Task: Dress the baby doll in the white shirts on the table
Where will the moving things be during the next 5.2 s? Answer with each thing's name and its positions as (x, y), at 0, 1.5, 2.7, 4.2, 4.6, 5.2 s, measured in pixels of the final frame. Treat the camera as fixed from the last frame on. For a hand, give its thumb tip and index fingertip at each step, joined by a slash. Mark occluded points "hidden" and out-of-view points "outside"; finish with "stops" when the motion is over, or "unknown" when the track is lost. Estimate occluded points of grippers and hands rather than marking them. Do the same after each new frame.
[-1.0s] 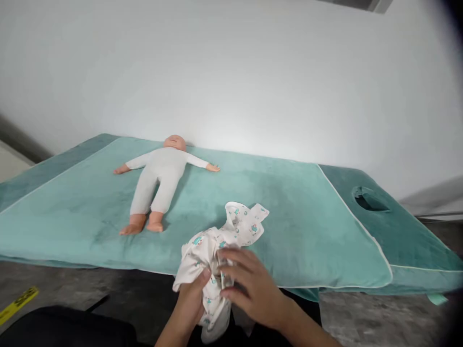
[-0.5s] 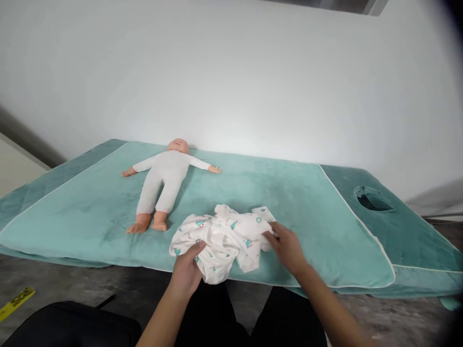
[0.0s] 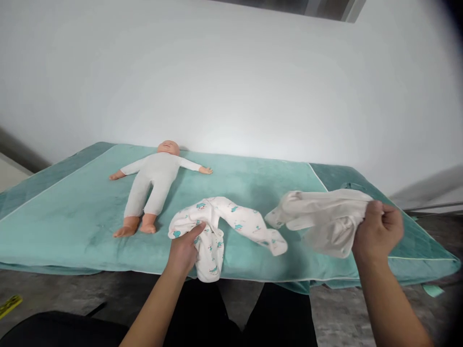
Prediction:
white printed baby shirt: hidden (292, 226) (258, 239) (234, 197) (235, 224) (235, 246)
white printed baby pants: (217, 222) (353, 231) (329, 239) stops
left hand: (205, 221)/(202, 217) (282, 218)/(281, 215) (244, 226)/(248, 213) (164, 150)/(179, 142) unknown

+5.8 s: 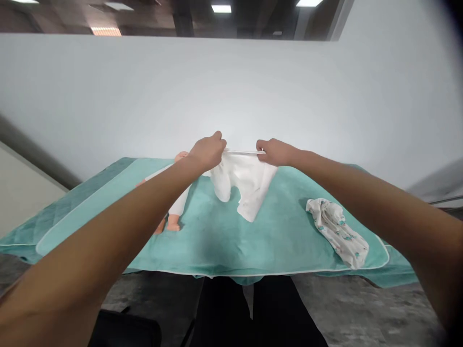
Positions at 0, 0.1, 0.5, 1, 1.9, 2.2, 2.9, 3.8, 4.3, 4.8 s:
white printed baby shirt: (245, 177) (243, 175) (239, 190) (246, 211) (246, 196) (246, 196) (247, 201) stops
left hand: (214, 153)/(220, 154) (208, 152)/(213, 154) (206, 167)/(208, 169) (221, 187)/(218, 188) (251, 223)/(253, 212) (255, 219)/(255, 221) (201, 193)/(195, 194) (196, 182)/(198, 181) (198, 186)/(202, 184) unknown
right hand: (259, 157)/(257, 153) (263, 152)/(259, 150) (279, 163)/(277, 165) (271, 187)/(273, 189) (266, 220)/(265, 205) (273, 209)/(266, 205) (294, 189)/(297, 192) (293, 179)/(294, 175) (293, 180)/(293, 176) (284, 189)/(283, 187)

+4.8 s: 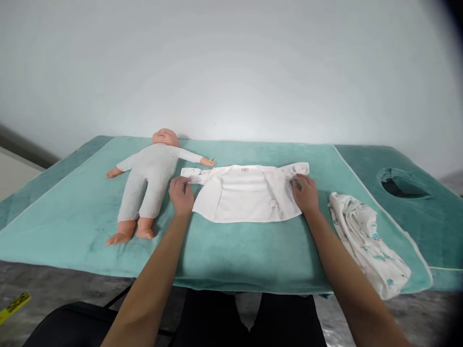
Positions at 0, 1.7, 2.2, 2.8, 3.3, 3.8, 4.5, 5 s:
baby doll: (153, 169) (153, 169) (164, 170) (177, 171) (258, 188) (254, 189) (259, 198) (262, 199)
white printed baby shirt: (245, 194) (242, 203) (210, 199) (210, 199) (210, 199) (222, 203) (213, 205) (209, 203)
right hand: (295, 183)/(292, 179) (277, 216)/(276, 214) (175, 147)/(188, 145) (171, 139)/(178, 149) (253, 157)/(252, 165) (254, 160)/(265, 146) (214, 183)/(222, 177) (226, 176)/(227, 176)

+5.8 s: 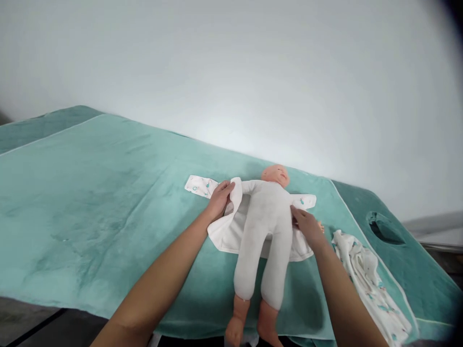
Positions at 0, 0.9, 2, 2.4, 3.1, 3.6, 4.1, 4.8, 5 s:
baby doll: (268, 214) (254, 214) (246, 207) (240, 203) (236, 200) (245, 206) (251, 214) stops
white printed baby shirt: (233, 220) (295, 233) (279, 235) (284, 232) (287, 219) (304, 232) (289, 217) (263, 214) (266, 201)
left hand: (235, 184)/(230, 192) (276, 185)/(269, 190) (287, 202)/(294, 198) (278, 193)/(282, 188) (270, 193)/(272, 193) (289, 208)/(292, 195) (281, 196)/(284, 198) (263, 191)/(263, 190) (282, 231)/(283, 225)
right hand: (290, 203)/(287, 212) (276, 211)/(269, 204) (267, 218)/(259, 209) (287, 211)/(281, 208) (318, 198)/(306, 203) (316, 207)/(306, 208) (298, 241)/(284, 216) (279, 212)/(273, 211) (279, 213)/(273, 205)

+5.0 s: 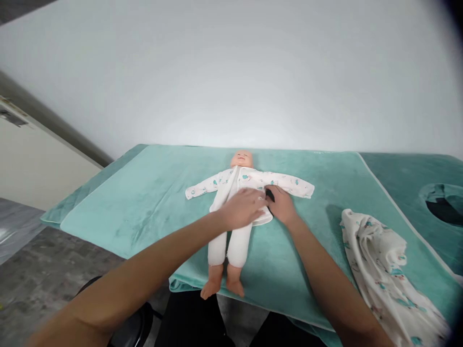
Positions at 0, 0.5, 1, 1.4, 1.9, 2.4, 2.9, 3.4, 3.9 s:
baby doll: (236, 197) (236, 197) (236, 197) (233, 201) (234, 184) (227, 189) (208, 194) stops
white printed baby shirt: (245, 186) (234, 195) (227, 199) (225, 199) (231, 179) (228, 180) (217, 186) stops
white printed baby pants: (385, 271) (385, 271) (385, 271) (384, 274) (374, 269) (253, 232) (242, 244) (234, 247) (234, 256)
left hand: (259, 211)/(262, 207) (230, 222)/(237, 223) (213, 252)/(218, 243) (226, 228)/(218, 208) (231, 198)/(225, 186) (219, 211)/(219, 201) (213, 265)/(217, 248) (210, 248)/(202, 245) (193, 295)/(198, 232)
right hand: (269, 197)/(263, 190) (257, 228)/(255, 224) unknown

